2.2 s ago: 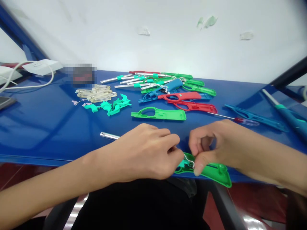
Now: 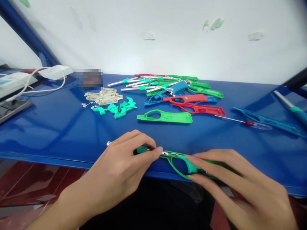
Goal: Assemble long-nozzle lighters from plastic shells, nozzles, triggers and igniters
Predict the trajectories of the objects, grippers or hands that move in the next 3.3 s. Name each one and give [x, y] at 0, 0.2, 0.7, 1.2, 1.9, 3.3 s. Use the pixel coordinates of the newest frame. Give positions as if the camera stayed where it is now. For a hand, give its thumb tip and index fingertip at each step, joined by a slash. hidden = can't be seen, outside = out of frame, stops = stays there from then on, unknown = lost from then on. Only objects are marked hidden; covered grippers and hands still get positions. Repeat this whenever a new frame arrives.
green lighter shell with metal nozzle and teal trigger: [185, 162] [186, 162] [188, 162] [191, 164] [191, 164] [190, 161]
left hand: [150, 154]/[165, 156] [150, 154]/[163, 155] [171, 161]/[179, 153] [186, 169]/[190, 164] [184, 165]/[191, 162] [182, 160]/[182, 156]
right hand: [196, 172]/[188, 162] [198, 174]/[189, 164] [198, 173]/[191, 162] [222, 169]/[214, 163] [207, 176]/[200, 166] [206, 175]/[200, 166]

